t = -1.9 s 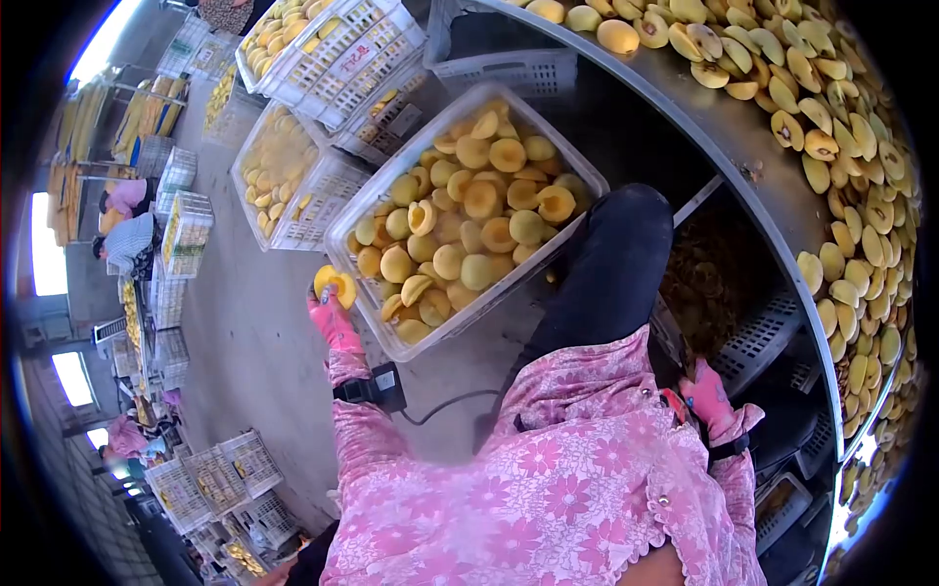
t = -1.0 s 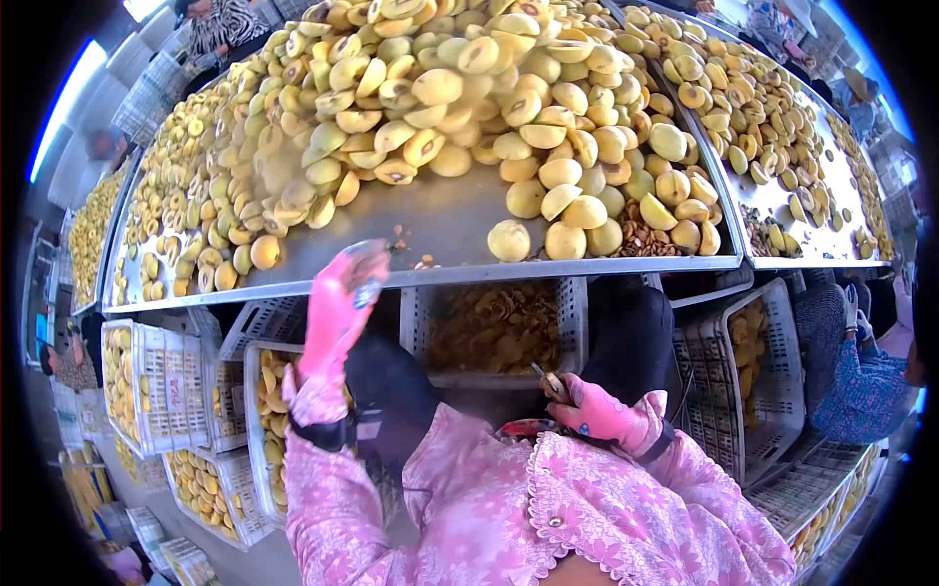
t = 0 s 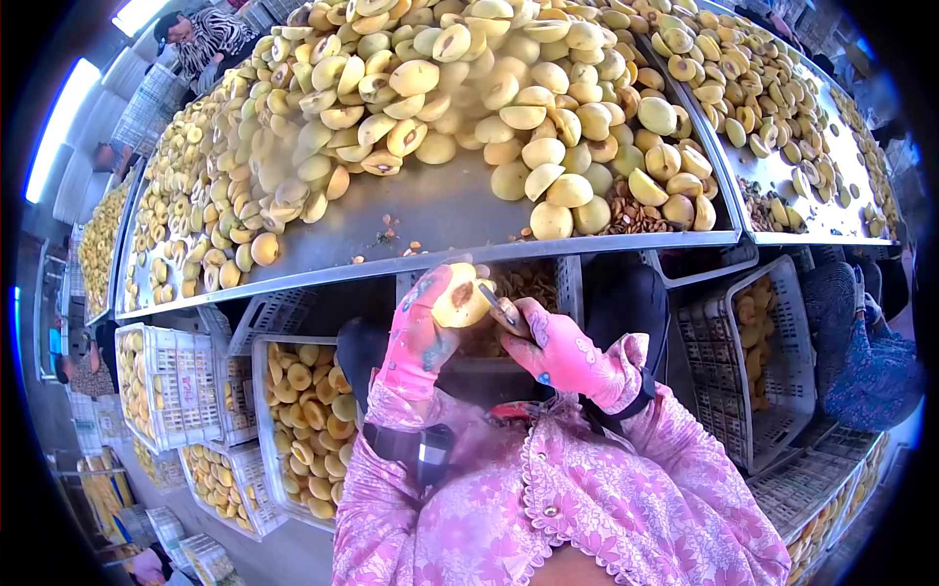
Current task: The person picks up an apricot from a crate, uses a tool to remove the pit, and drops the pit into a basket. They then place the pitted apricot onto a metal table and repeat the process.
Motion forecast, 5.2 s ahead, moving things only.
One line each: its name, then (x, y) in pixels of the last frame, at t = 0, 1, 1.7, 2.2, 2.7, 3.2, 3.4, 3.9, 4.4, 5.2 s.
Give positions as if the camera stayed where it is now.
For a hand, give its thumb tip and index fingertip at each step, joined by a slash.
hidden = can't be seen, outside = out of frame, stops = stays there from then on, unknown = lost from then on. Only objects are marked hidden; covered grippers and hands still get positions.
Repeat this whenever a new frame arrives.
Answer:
pitting tool with wooden handle: (503, 311) (495, 333) (482, 338) (479, 305) (500, 339) (500, 335) (500, 335) (498, 352) (487, 354) (495, 317)
yellow apricot half: (461, 296) (474, 326) (462, 328) (478, 336) (473, 328) (482, 328) (486, 329) (486, 332) (481, 336) (443, 324)
left hand: (436, 270)/(463, 259) (472, 301)/(478, 297) (447, 305)/(455, 299) (471, 325)/(479, 310) (446, 304)/(467, 298) (458, 308)/(474, 297) (464, 308)/(477, 297) (472, 311)/(478, 305) (472, 318)/(473, 316) (425, 312)/(433, 300)
right hand: (507, 342)/(516, 318) (514, 354)/(519, 338) (495, 341)/(501, 345) (492, 333)/(494, 311) (504, 362)/(511, 356) (502, 362)/(512, 349) (502, 359)/(513, 347) (497, 369)/(504, 357) (495, 381)/(498, 371) (488, 337)/(496, 341)

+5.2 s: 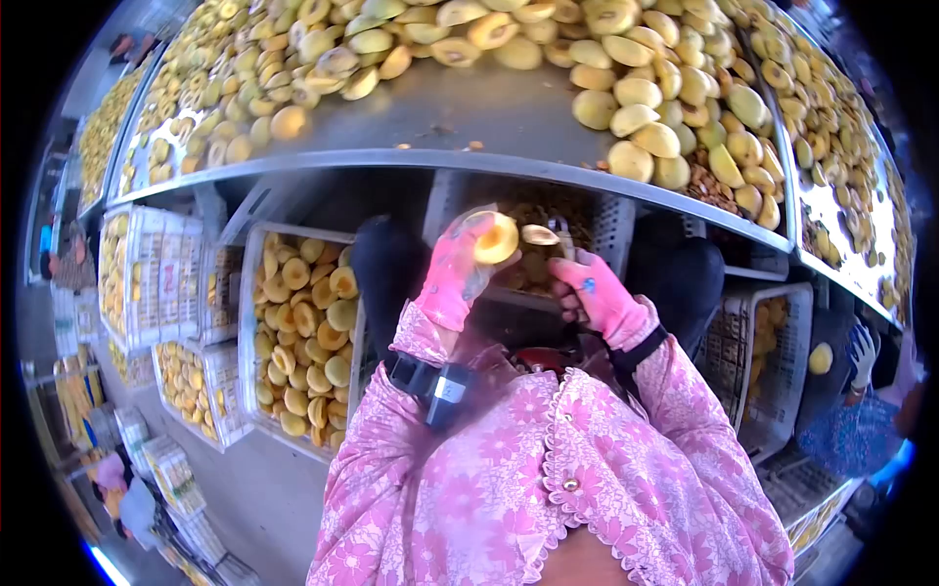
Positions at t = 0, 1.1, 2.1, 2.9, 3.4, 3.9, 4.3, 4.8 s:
pitting tool with wooden handle: (565, 245) (490, 299) (578, 261) (722, 341) (740, 356) (712, 222) (693, 223) (628, 198)
yellow apricot half: (494, 239) (323, 431) hidden hidden hidden hidden hidden hidden
yellow apricot half: (632, 119) (632, 119) (632, 119) (632, 119) (632, 119) (637, 118) (601, 123) (569, 194)
left hand: (485, 219)/(492, 208) (334, 432)/(311, 425) (288, 291)/(284, 272) (325, 345)/(364, 243) unknown
right hand: (551, 265)/(559, 272) (487, 319)/(497, 319) (567, 292)/(568, 285) (711, 357)/(701, 353) (725, 386)/(720, 376) (702, 240)/(687, 228) (687, 249)/(675, 235) (608, 225)/(606, 207)

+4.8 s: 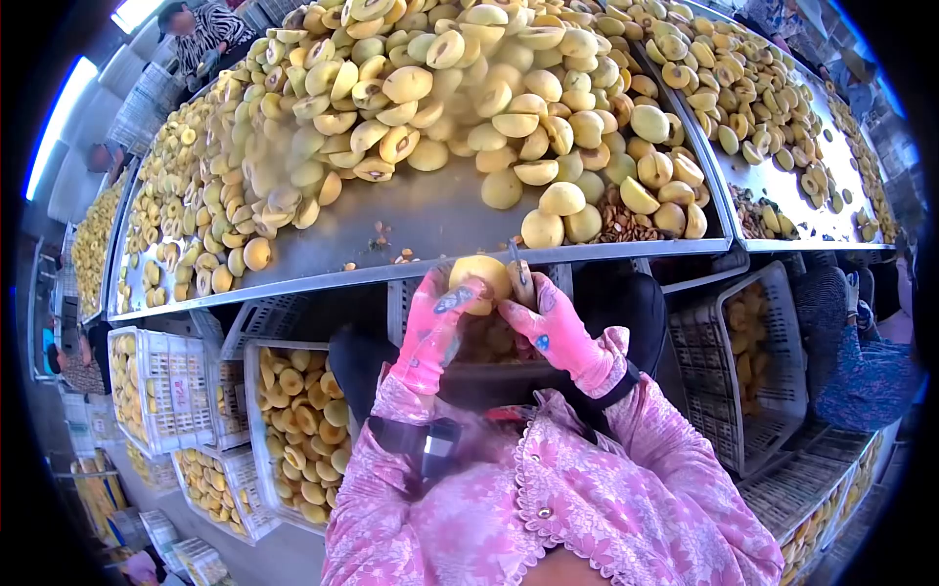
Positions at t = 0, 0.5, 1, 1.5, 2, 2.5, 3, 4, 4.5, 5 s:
pitting tool with wooden handle: (519, 275) (496, 329) (489, 339) (486, 345) (493, 353) (487, 364) (475, 353) (574, 306) (531, 308) (524, 277)
yellow apricot half: (480, 281) (452, 314) (462, 326) (472, 332) (475, 338) (472, 336) (297, 339) hidden hidden hidden
yellow apricot half: (502, 189) (502, 189) (502, 189) (502, 189) (502, 189) (502, 189) (502, 189) (504, 182) (464, 254) (486, 296)
left hand: (476, 284)/(468, 263) (454, 315)/(453, 290) (435, 310)/(455, 296) (452, 310)/(464, 305) (470, 319)/(470, 314) (461, 321)/(472, 314) (293, 340)/(274, 324) (523, 197)/(495, 148) (428, 244)/(468, 233) (492, 334)/(468, 254)
right hand: (503, 305)/(506, 288) (495, 363)/(501, 351) (488, 368)/(495, 355) (493, 371)/(501, 360) (493, 364)/(491, 378) (481, 392)/(488, 395) (478, 385)/(486, 377) (569, 333)/(568, 326) (527, 343)/(522, 328) (507, 311)/(505, 280)

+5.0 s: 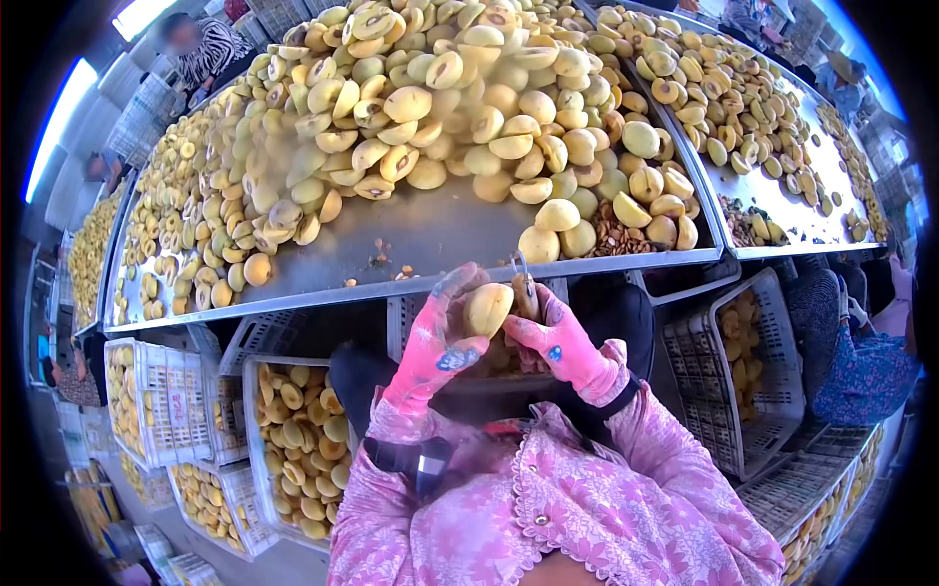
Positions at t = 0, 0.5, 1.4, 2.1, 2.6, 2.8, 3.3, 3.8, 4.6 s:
pitting tool with wooden handle: (524, 290) (513, 301) (505, 349) (507, 356) (502, 355) (499, 364) (499, 373) (478, 379) (495, 353)
yellow apricot half: (487, 309) (479, 327) (485, 333) (481, 341) (489, 337) (492, 340) (495, 342) (481, 346) (389, 347)
left hand: (496, 344)/(471, 269) (456, 309)/(482, 297) (465, 335)/(486, 308) (472, 350)/(477, 315) (467, 323)/(475, 312) (479, 323)/(484, 316) (483, 325)/(489, 320) (463, 330)/(470, 323) (385, 354)/(375, 327)
right hand: (509, 322)/(506, 293) (505, 331)/(500, 304) (511, 381)/(513, 373) (514, 385)/(513, 379) (502, 383)/(503, 363) (500, 383)/(503, 369) (502, 401)/(516, 409) (478, 405)/(501, 413) (491, 378)/(499, 379)

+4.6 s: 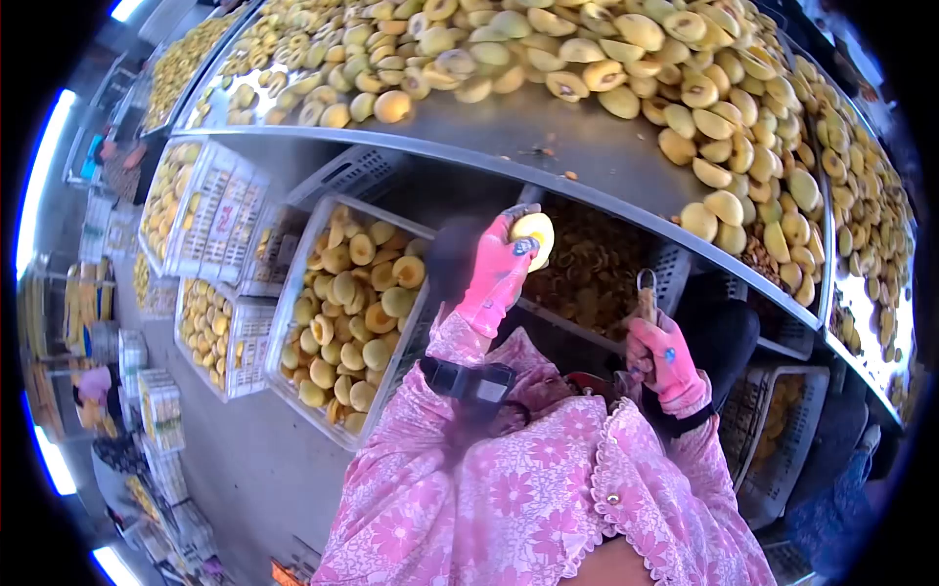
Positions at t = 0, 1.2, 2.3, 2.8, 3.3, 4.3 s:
pitting tool with wooden handle: (647, 299) (644, 310) (701, 286) (683, 279) (664, 291) (635, 306)
yellow apricot half: (698, 221) (698, 221) (643, 245) (644, 255) (640, 267) (610, 285)
left hand: (537, 244)/(537, 211) (489, 146)/(487, 130) (666, 202)/(680, 212) (660, 225)/(671, 216) (671, 238)/(670, 240) (648, 268)/(643, 260)
right hand: (632, 321)/(637, 325) (631, 335)/(631, 336) (693, 316)/(700, 302) (667, 311)/(677, 301) (662, 311)/(666, 313) (636, 334)/(633, 329)

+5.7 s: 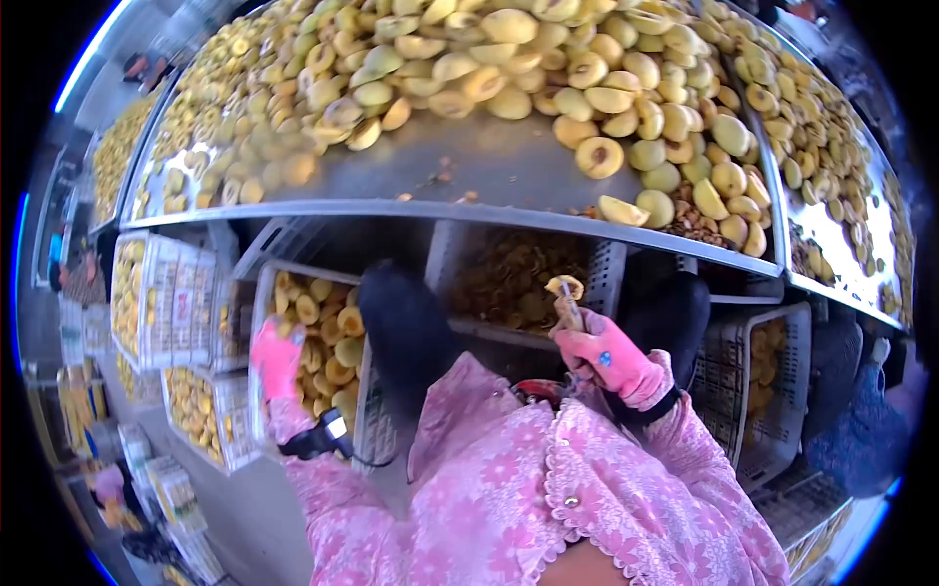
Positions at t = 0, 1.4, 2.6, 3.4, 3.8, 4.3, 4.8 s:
pitting tool with wooden handle: (568, 311) (591, 300) (562, 305) (549, 301) (534, 310) (545, 317) (531, 321)
yellow apricot half: (622, 211) (543, 242) (524, 276) (534, 280) (524, 287) (524, 289) (407, 269)
left hand: (299, 330)/(279, 319) (547, 243)/(542, 215) (508, 258)/(522, 243) (518, 259)/(526, 249) (523, 261)/(520, 259) (524, 266)/(528, 264) (429, 274)/(401, 243)
right hand: (557, 335)/(566, 334) (583, 331)/(578, 318) (557, 337)/(560, 328) (540, 330)/(551, 314) (536, 338)/(541, 324) (536, 354)/(543, 360) (538, 369)/(539, 367)

